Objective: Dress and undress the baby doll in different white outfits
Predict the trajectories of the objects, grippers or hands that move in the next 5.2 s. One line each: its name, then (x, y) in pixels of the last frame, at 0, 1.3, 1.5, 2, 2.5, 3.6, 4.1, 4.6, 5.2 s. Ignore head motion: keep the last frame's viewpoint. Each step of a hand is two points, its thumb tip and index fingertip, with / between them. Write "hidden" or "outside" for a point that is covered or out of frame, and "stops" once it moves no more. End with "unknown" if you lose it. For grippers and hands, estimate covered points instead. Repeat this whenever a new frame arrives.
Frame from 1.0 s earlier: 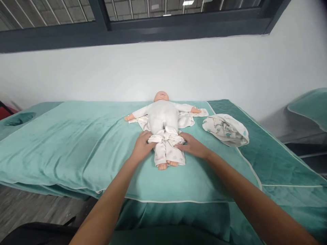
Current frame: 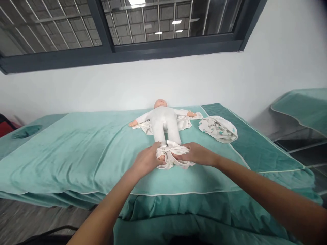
baby doll: (163, 118) (163, 118) (163, 118) (163, 118) (163, 118) (163, 118) (164, 121) (122, 113) (109, 120)
white baby pants with pastel print: (173, 154) (176, 154) (172, 157) (171, 154) (169, 145) (140, 152) (136, 143) stops
left hand: (164, 163)/(161, 144) (155, 154)/(166, 135) (158, 115)/(166, 121) (181, 105)/(163, 101) (147, 102)/(133, 115) (141, 132)/(137, 130) unknown
right hand: (175, 157)/(181, 159) (177, 122)/(180, 115) (176, 111)/(179, 104) (167, 109)/(177, 113) (190, 113)/(199, 114) (153, 125)/(153, 120) (160, 106)/(170, 103) (129, 103)/(132, 105) (121, 109)/(123, 112)

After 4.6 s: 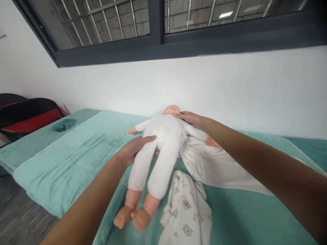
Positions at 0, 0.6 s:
baby doll: (163, 133) (129, 134)
left hand: (158, 136)/(161, 142) (133, 137)/(133, 143)
right hand: (173, 116)/(174, 118) (158, 119)/(159, 122)

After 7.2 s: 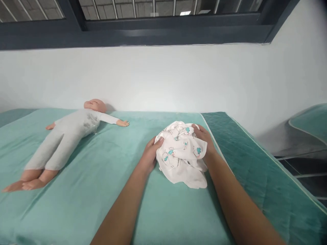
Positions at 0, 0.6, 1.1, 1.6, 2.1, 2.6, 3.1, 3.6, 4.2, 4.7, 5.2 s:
white baby wrap shirt with teal print: (185, 170) (175, 172) (167, 159) (168, 159) (173, 167) (177, 155) (161, 135) (157, 142) (163, 147) (163, 169) (158, 154)
crumpled white baby pants with teal print: (180, 144) (168, 141) (199, 128) (217, 137) (231, 145) stops
left hand: (163, 138)/(166, 135) (155, 135)/(166, 133) (143, 134)/(154, 132) (151, 135)/(152, 133) (171, 155)/(172, 154) (163, 143)/(160, 143) (134, 109)/(139, 107) (104, 111)/(112, 103) (99, 120)/(103, 111) (120, 140)/(107, 146) (146, 143)/(146, 141)
right hand: (194, 125)/(191, 128) (166, 150)/(170, 139) (198, 129)/(198, 129) unknown

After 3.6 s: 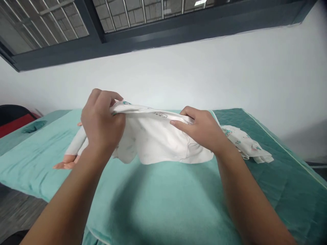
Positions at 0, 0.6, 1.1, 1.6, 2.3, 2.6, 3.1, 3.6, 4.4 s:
white baby wrap shirt with teal print: (158, 135) (162, 138) (165, 159) (165, 148) (166, 147) stops
left hand: (116, 109)/(121, 102) (112, 116)/(115, 109) (130, 133)/(120, 138) (154, 138)/(154, 136) (157, 130)/(151, 124) (156, 128)/(150, 123) (156, 127)/(150, 121) (156, 128)/(152, 125) (154, 127)/(148, 121)
right hand: (176, 121)/(184, 125) (219, 111)/(204, 102) (219, 124)/(207, 118) (168, 136)/(168, 133) (170, 134)/(172, 125) (171, 134)/(172, 127) (180, 133)/(177, 122) (175, 130)/(178, 126) (175, 132)/(177, 129)

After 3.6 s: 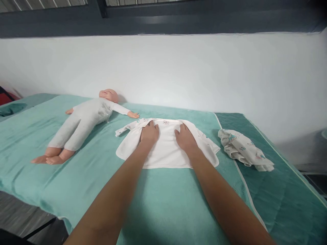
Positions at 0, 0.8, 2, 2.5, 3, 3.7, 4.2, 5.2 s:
white baby wrap shirt with teal print: (166, 144) (166, 144) (167, 143) (164, 144) (164, 143) (158, 145) (156, 146) (156, 146)
left hand: (156, 125)/(152, 122) (155, 124)/(148, 117) (154, 124)/(148, 117) (154, 126)/(149, 120) (156, 125)/(151, 121) (130, 134)/(126, 125) (120, 128)/(117, 120) (140, 167)/(136, 174)
right hand: (177, 130)/(179, 125) (177, 131)/(179, 129) (187, 132)/(188, 125) (168, 135)/(170, 130) (167, 133)/(172, 127) (165, 137)/(167, 129) (155, 131)/(162, 123) (161, 158)/(163, 144)

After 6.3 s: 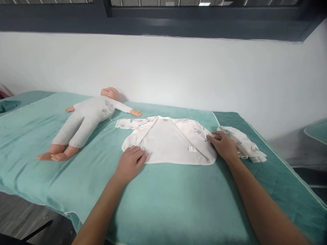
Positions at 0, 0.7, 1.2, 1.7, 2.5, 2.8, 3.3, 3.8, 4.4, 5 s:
left hand: (147, 154)/(141, 164) (146, 152)/(139, 162) (146, 152)/(139, 160) (144, 151)/(138, 160) (136, 141)/(140, 136) (144, 136)/(148, 131) (146, 130)/(146, 125) (145, 130)/(146, 126) (145, 130)/(146, 127) (135, 130)/(134, 128)
right hand: (208, 137)/(212, 135) (214, 130)/(217, 128) (218, 127)/(217, 118) (197, 132)/(196, 126) (197, 131)/(194, 127) (189, 133)/(187, 127) (185, 137)/(183, 129) (195, 133)/(197, 134) (189, 136)/(188, 128) (185, 140)/(185, 131)

